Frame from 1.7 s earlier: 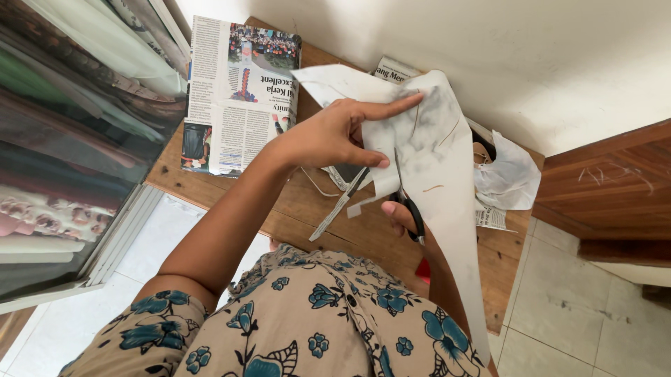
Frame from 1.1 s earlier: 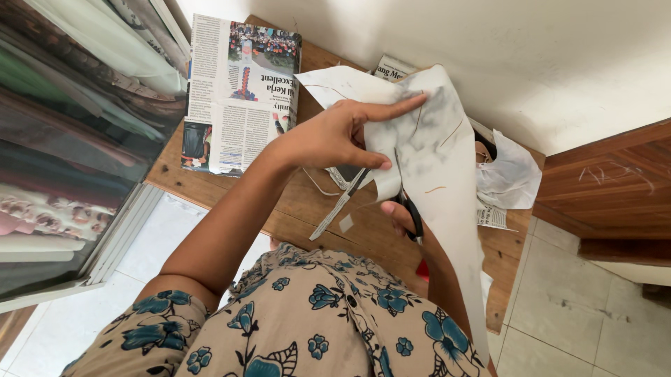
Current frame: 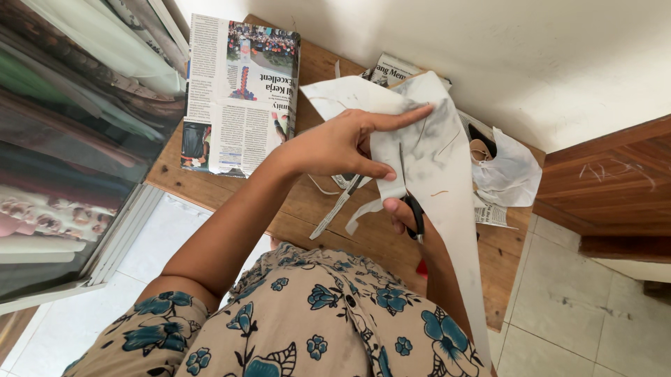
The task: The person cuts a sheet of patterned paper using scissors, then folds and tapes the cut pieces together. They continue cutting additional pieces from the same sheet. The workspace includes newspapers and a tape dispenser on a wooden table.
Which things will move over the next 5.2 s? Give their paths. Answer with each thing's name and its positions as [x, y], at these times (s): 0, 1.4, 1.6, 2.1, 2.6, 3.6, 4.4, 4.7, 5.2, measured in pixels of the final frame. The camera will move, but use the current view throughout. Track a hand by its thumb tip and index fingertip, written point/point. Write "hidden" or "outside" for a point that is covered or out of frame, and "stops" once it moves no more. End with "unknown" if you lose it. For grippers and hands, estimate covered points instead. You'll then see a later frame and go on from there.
white marble-patterned paper sheet: [430, 157] [415, 135] [414, 135] [411, 136] [414, 135] [412, 133] [414, 134] [414, 134] [409, 131]
left hand: [387, 181]/[433, 107] [386, 173]/[434, 84] [384, 174]/[430, 85] [383, 177]/[429, 90] [389, 185]/[439, 96] [388, 173]/[429, 102] [388, 186]/[436, 109] [389, 189]/[436, 112] [396, 161]/[431, 98]

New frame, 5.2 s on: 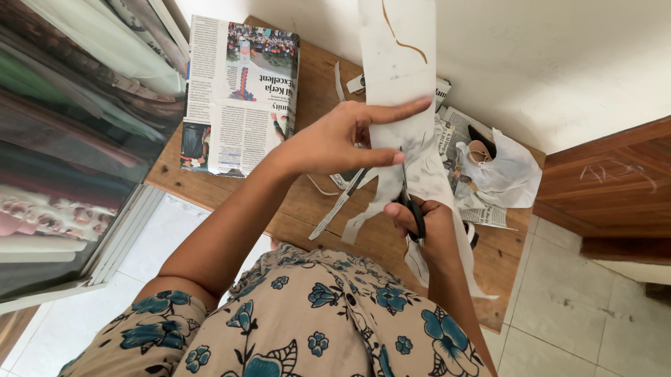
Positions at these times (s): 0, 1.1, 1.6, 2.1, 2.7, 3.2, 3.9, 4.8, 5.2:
white marble-patterned paper sheet: [409, 132] [414, 131] [413, 131] [406, 130] [406, 134] [399, 131] [404, 136] [399, 138] [396, 139]
left hand: [396, 162]/[431, 99] [395, 188]/[440, 118] [406, 180]/[438, 116] [396, 172]/[431, 108] [392, 178]/[431, 112] [389, 168]/[426, 103] [390, 177]/[430, 111] stops

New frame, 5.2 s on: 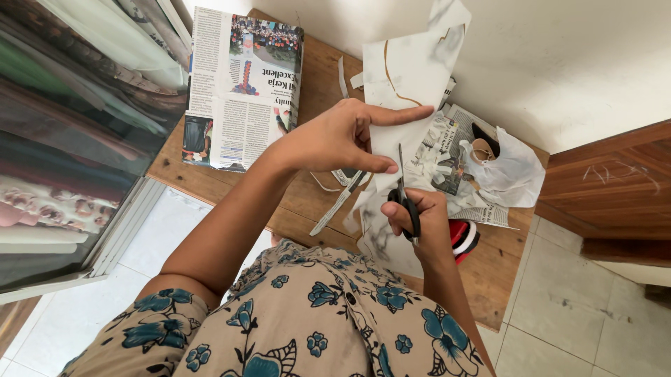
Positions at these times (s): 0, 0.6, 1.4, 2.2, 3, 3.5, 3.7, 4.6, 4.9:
white marble-patterned paper sheet: [401, 136] [399, 136] [403, 137] [392, 142] [390, 149] stops
left hand: [391, 173]/[433, 111] [397, 168]/[428, 114] [389, 175]/[434, 120] [392, 160]/[425, 115] [387, 183]/[436, 117] [391, 160]/[433, 106] [390, 168]/[439, 115] [391, 176]/[441, 124] [401, 165]/[435, 114]

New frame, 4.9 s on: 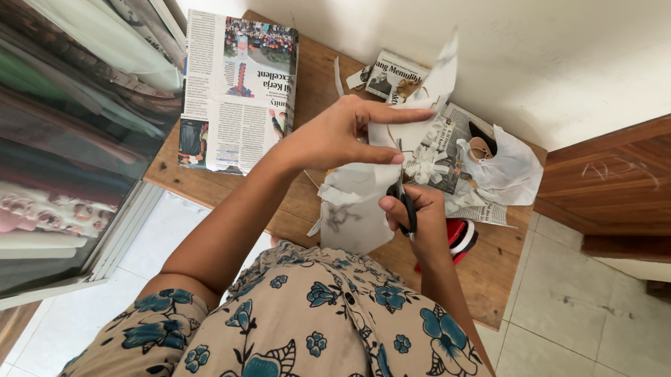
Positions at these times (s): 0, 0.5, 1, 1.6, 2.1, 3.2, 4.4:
black-handled scissors: [402, 190] [401, 191] [401, 190] [408, 190] [414, 190] [412, 185] [456, 89]
white marble-patterned paper sheet: [388, 145] [390, 147] [391, 148] [383, 167] [387, 168] [389, 173] [412, 164]
long white paper strip: hidden hidden hidden [391, 158] [399, 157] [386, 169] [371, 103]
left hand: [401, 163]/[434, 112] [393, 172]/[431, 121] [392, 175]/[433, 123] [415, 146]/[416, 126] [413, 139]/[420, 132] [412, 156]/[413, 152] [374, 67]/[380, 51]
right hand: [384, 198]/[390, 215] [382, 201]/[386, 213] [384, 198]/[388, 215] [391, 191]/[394, 212] [395, 189]/[397, 207] [394, 187]/[395, 207] [427, 97]/[443, 97]

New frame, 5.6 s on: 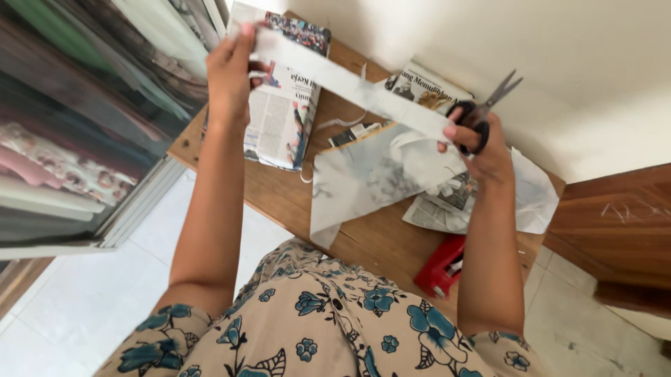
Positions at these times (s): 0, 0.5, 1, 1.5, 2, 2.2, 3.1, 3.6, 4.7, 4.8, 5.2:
black-handled scissors: [480, 113] [481, 171] [472, 195] [431, 223] [409, 223] [418, 221] [445, 200] [458, 195] [432, 193] stops
long white paper strip: [354, 88] [350, 112] [419, 185] [390, 212] [383, 210] [392, 196] [413, 196] [420, 179] [409, 167] [411, 175] [414, 177]
left hand: [248, 27]/[263, 35] [256, 34]/[264, 32] [394, 143]/[393, 153] [393, 196]/[395, 186] [379, 199]/[370, 188] [390, 196]/[385, 190] [411, 192]/[414, 198] [419, 186]/[422, 184] [413, 159]/[401, 147] [414, 166]/[404, 155] [415, 167]/[403, 154]
right hand: [447, 131]/[450, 124] [456, 176]/[464, 174] [454, 200]/[461, 202] [420, 228]/[423, 232] [397, 228]/[399, 231] [406, 216]/[408, 222] [425, 201]/[432, 192] [436, 191]/[446, 188] [416, 201]/[426, 188] [416, 199]/[426, 181] [427, 198]/[427, 182]

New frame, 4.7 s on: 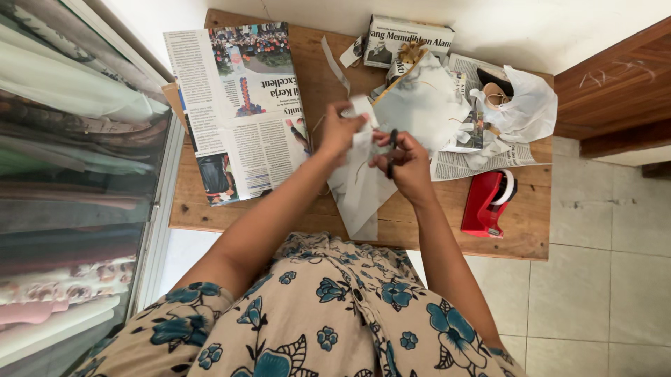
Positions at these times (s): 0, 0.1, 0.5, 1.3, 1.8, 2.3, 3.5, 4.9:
black-handled scissors: [391, 150] [388, 146] [387, 147] [400, 144] [403, 148] [439, 128] [419, 147] [429, 146]
long white paper strip: [363, 128] [368, 136] [371, 137] [381, 138] [382, 124] [406, 136] [390, 157] [403, 144]
left hand: [365, 117]/[351, 108] [370, 123]/[357, 115] [372, 124]/[358, 114] [376, 127]/[372, 119] [380, 124]/[378, 125] [396, 148]/[392, 148] [387, 140]/[390, 142] [396, 144]/[394, 139]
right hand: [378, 163]/[383, 146] [378, 161]/[381, 139] [387, 157]/[380, 141] [381, 151]/[389, 156] [385, 153]/[392, 156] [415, 133]/[421, 128] [396, 148]/[402, 147] [405, 149]/[411, 149]

